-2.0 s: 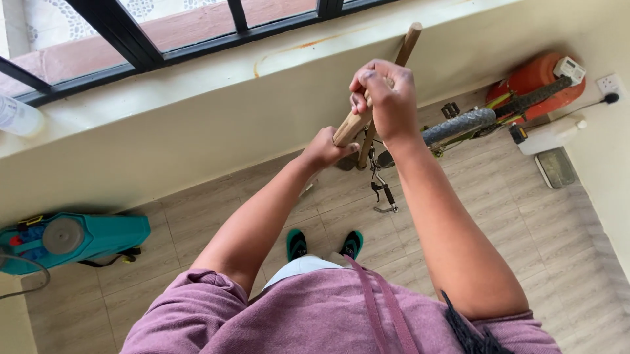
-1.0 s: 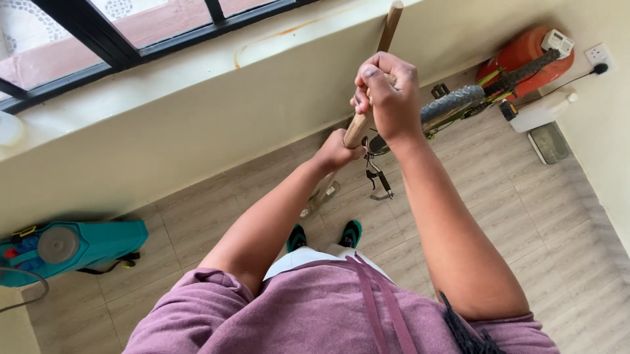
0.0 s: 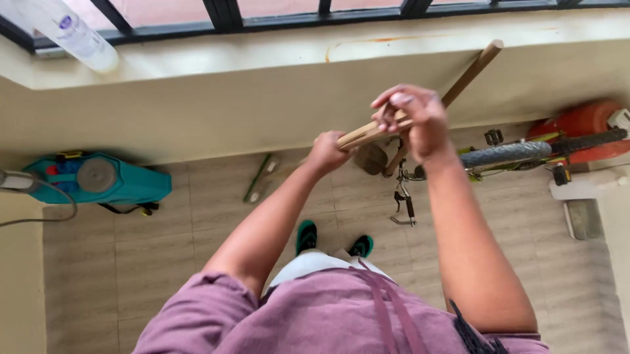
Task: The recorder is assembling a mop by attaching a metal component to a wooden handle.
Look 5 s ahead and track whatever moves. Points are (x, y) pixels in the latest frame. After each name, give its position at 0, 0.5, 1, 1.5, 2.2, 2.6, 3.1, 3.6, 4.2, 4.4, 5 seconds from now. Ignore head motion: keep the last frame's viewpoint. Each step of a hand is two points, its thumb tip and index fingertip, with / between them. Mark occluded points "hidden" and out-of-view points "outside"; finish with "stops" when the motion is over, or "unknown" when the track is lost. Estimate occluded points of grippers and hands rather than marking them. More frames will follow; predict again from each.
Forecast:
wooden-handled mop: (354, 139) (444, 149) (418, 154) (412, 222) (430, 284) (464, 274) (435, 281) (398, 229) (468, 183) (467, 197) (449, 263)
left hand: (355, 149)/(352, 145) (435, 160)/(434, 154) (420, 159)/(402, 149) (380, 199)/(378, 194) (422, 264)/(409, 264) (444, 239)/(431, 233) (421, 242)/(406, 230) (406, 245)/(395, 241) (434, 182)/(426, 182) (440, 178)/(431, 176) (433, 249)/(421, 251)
right hand: (396, 98)/(379, 108) (522, 119)/(496, 123) (468, 133)/(457, 142) (451, 269)/(438, 265) (488, 269)/(475, 284) (564, 301)/(548, 313) (498, 335)/(484, 338) (536, 223)/(478, 213) (585, 143)/(529, 152) (531, 191)/(520, 202) (504, 238)/(502, 252)

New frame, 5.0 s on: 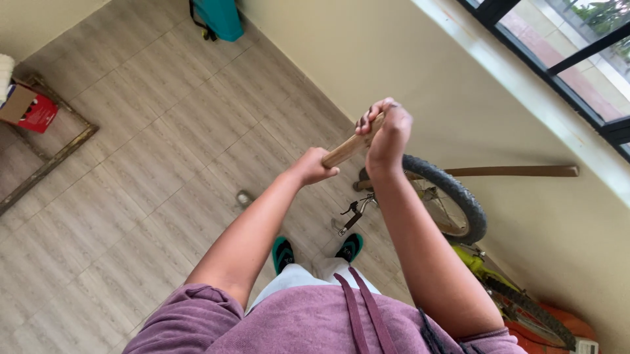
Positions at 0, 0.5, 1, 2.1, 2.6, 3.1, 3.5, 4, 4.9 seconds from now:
wooden-handled mop: (339, 154) (294, 126) (253, 133) (240, 157) (240, 153) (234, 167) (221, 127) (198, 81) (191, 70)
left hand: (337, 173)/(328, 169) (312, 137)/(307, 136) (279, 136)/(273, 138) (267, 141)/(267, 142) (266, 162)/(257, 171) (250, 178)/(244, 173) (249, 112)/(251, 110) (226, 95)/(218, 103) (225, 75)/(225, 80)
right hand: (387, 102)/(378, 114) (325, 61)/(318, 85) (229, 85)/(227, 109) (218, 135)/(219, 158) (237, 82)/(231, 104) (243, 105)/(236, 120) (198, 102)/(193, 120) outside/(172, 17) (159, 16)/(160, 39)

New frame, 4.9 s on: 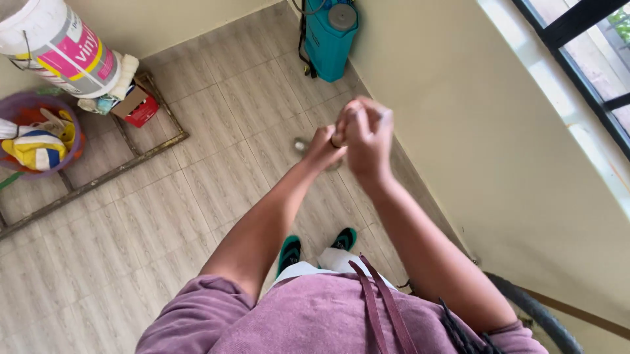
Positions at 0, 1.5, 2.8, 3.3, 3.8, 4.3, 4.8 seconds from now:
wooden-handled mop: (338, 140) (342, 140) (366, 142) (363, 148) (376, 143) (341, 192) (370, 171)
left hand: (352, 139)/(348, 142) (349, 129)/(342, 136) (365, 155)/(359, 152) (377, 148)/(372, 143) (373, 162)/(367, 155) (341, 202)/(339, 192) (379, 170)/(381, 168)
right hand: (355, 108)/(346, 126) (346, 122)/(343, 139) (435, 80)/(415, 99) (384, 126)/(373, 145) (437, 81)/(417, 105) (390, 152)/(380, 165) (414, 144)/(397, 160)

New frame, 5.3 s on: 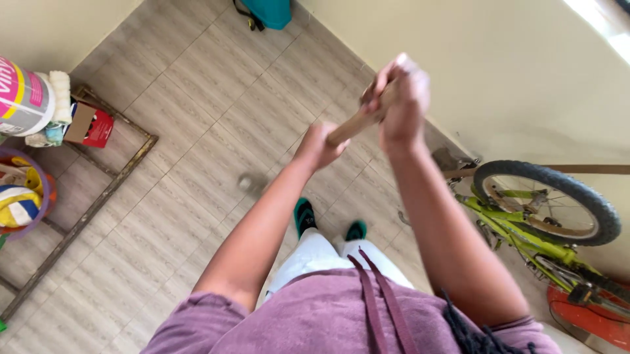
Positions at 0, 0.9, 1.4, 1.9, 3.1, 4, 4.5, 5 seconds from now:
wooden-handled mop: (345, 132) (330, 207) (321, 218) (292, 238) (310, 249) (318, 251) (309, 262) (292, 273)
left hand: (348, 140)/(345, 137) (340, 192)/(337, 190) (332, 203)/(327, 205) (300, 238)/(295, 232) (315, 247)/(310, 241) (338, 230)/(339, 224) (310, 266)/(307, 259) (308, 264)/(304, 253)
right hand: (402, 64)/(383, 87) (377, 200)/(353, 212) (347, 204)/(334, 224) (311, 188)/(304, 214) (345, 204)/(336, 224) (335, 251)/(327, 269) (343, 223)/(335, 240) (314, 232)/(310, 262)

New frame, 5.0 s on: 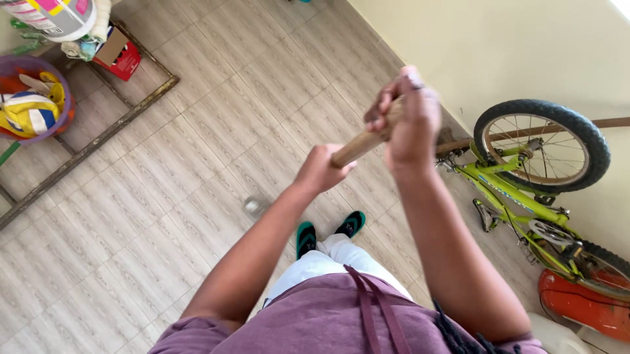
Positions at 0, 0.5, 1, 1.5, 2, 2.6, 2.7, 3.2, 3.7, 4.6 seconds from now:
wooden-handled mop: (350, 151) (389, 146) (342, 188) (368, 183) (365, 198) (316, 237) (319, 242) (357, 242) (364, 249) (285, 144)
left hand: (355, 164)/(351, 157) (393, 150)/(395, 145) (334, 202)/(331, 196) (365, 189)/(361, 183) (366, 169)/(366, 175) (307, 246)/(308, 234) (312, 252)/(313, 230) (361, 210)/(365, 214) (366, 254)/(359, 247) (305, 142)/(298, 118)
right hand: (402, 75)/(391, 106) (442, 103)/(424, 128) (387, 149)/(376, 162) (454, 136)/(420, 165) (406, 207)/(390, 223) (356, 203)/(346, 219) (359, 208)/(351, 224) (392, 254)/(376, 273) (419, 233)/(401, 251) (289, 99)/(290, 131)

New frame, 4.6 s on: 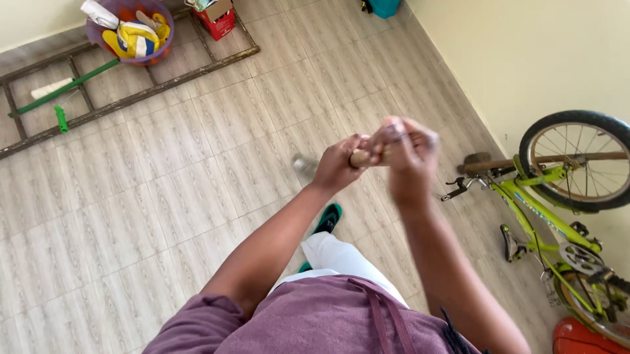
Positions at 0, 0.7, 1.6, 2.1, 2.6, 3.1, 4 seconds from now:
wooden-handled mop: (360, 158) (328, 125) (253, 107) (249, 100) (233, 122) (245, 82) (245, 103)
left hand: (369, 161)/(369, 139) (340, 144)/(334, 142) (288, 105)/(285, 107) (270, 127)/(258, 124) (245, 141)/(243, 144) (278, 89)/(272, 97) (250, 125)/(245, 126)
right hand: (390, 122)/(381, 148) (353, 67)/(346, 85) (236, 66)/(232, 89) (248, 31)/(241, 53) (250, 64)/(243, 72) (226, 53)/(226, 70) (266, 46)/(259, 60)

